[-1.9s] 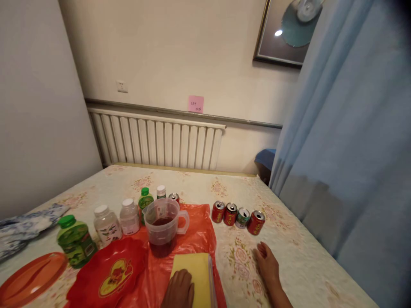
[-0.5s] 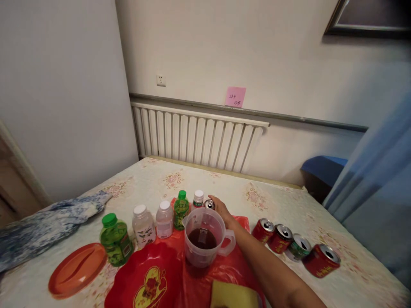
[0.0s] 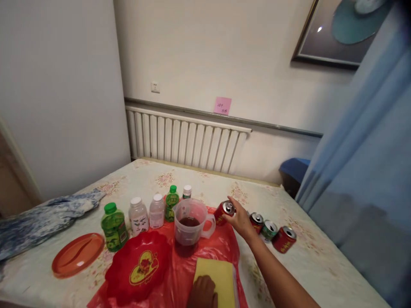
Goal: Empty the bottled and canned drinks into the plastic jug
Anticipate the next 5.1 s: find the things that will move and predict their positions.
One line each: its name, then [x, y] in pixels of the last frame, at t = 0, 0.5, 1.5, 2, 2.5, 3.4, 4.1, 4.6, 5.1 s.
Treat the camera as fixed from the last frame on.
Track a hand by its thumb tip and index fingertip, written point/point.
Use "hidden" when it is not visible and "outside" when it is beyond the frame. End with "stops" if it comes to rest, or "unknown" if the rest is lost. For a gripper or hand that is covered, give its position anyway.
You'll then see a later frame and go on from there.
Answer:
red drink can: [224, 213] [241, 273] outside outside outside [159, 234] [159, 225] [156, 227] [157, 228]
left hand: [212, 288]/[215, 290] [220, 303]/[213, 266] outside/[227, 307] outside outside [161, 242]/[158, 223] [159, 234]/[160, 216] [155, 238]/[157, 217] [155, 241]/[157, 219]
right hand: [226, 214]/[227, 196] [249, 281]/[248, 243] outside/[234, 287] outside/[232, 290] outside/[231, 297] [219, 257]/[221, 247] [208, 213]/[208, 228] [207, 210]/[211, 220] unknown

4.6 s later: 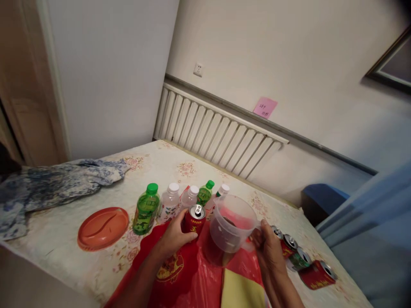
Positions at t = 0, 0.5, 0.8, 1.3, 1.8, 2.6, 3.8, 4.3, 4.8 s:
clear plastic jug: [232, 227] [236, 232] [239, 236] [238, 237] [236, 235] [236, 235] [237, 234] stops

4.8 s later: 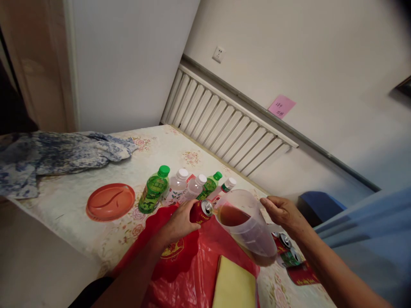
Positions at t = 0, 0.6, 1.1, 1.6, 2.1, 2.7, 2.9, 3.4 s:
red drink can: [202, 212] [202, 213] [201, 213] [201, 212] [200, 211] [195, 214] [199, 225] [240, 273]
clear plastic jug: [247, 226] [247, 226] [246, 226] [238, 229] [239, 225] [240, 221] [242, 226] [244, 220]
left hand: [196, 224]/[201, 202] [196, 224]/[201, 203] [196, 225]/[202, 203] [196, 225]/[201, 202] [195, 222]/[200, 200] [194, 228]/[194, 203] [196, 241]/[198, 212] [240, 300]/[237, 252]
right hand: [259, 199]/[274, 212] [259, 198]/[274, 212] [258, 199]/[274, 213] [257, 206]/[268, 222] unknown

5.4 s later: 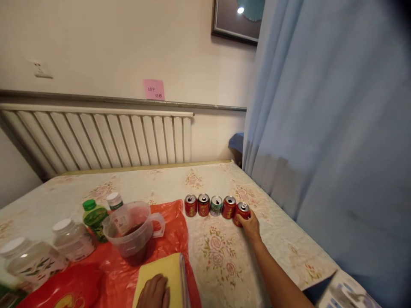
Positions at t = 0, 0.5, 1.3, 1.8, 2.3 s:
right hand: [238, 214]/[244, 208] [238, 221]/[243, 214] [239, 221]/[244, 214] [239, 222]/[244, 214] [241, 226]/[248, 218]

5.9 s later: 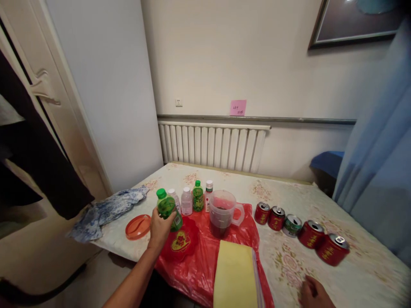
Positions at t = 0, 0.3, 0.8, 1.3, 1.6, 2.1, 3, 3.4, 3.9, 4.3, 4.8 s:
green plastic bottle: [169, 211] [198, 232] [219, 257] [227, 262] [231, 265] [223, 259] [210, 251] stops
green bottle cap: [161, 193] [192, 208] [223, 231] [237, 246] [246, 254] [256, 242] [245, 260] [246, 263] stops
left hand: [173, 211]/[164, 205] [202, 233]/[193, 220] [222, 262]/[215, 243] [226, 274]/[222, 249] [228, 279]/[226, 252] [224, 271]/[219, 247] [213, 260]/[203, 241] stops

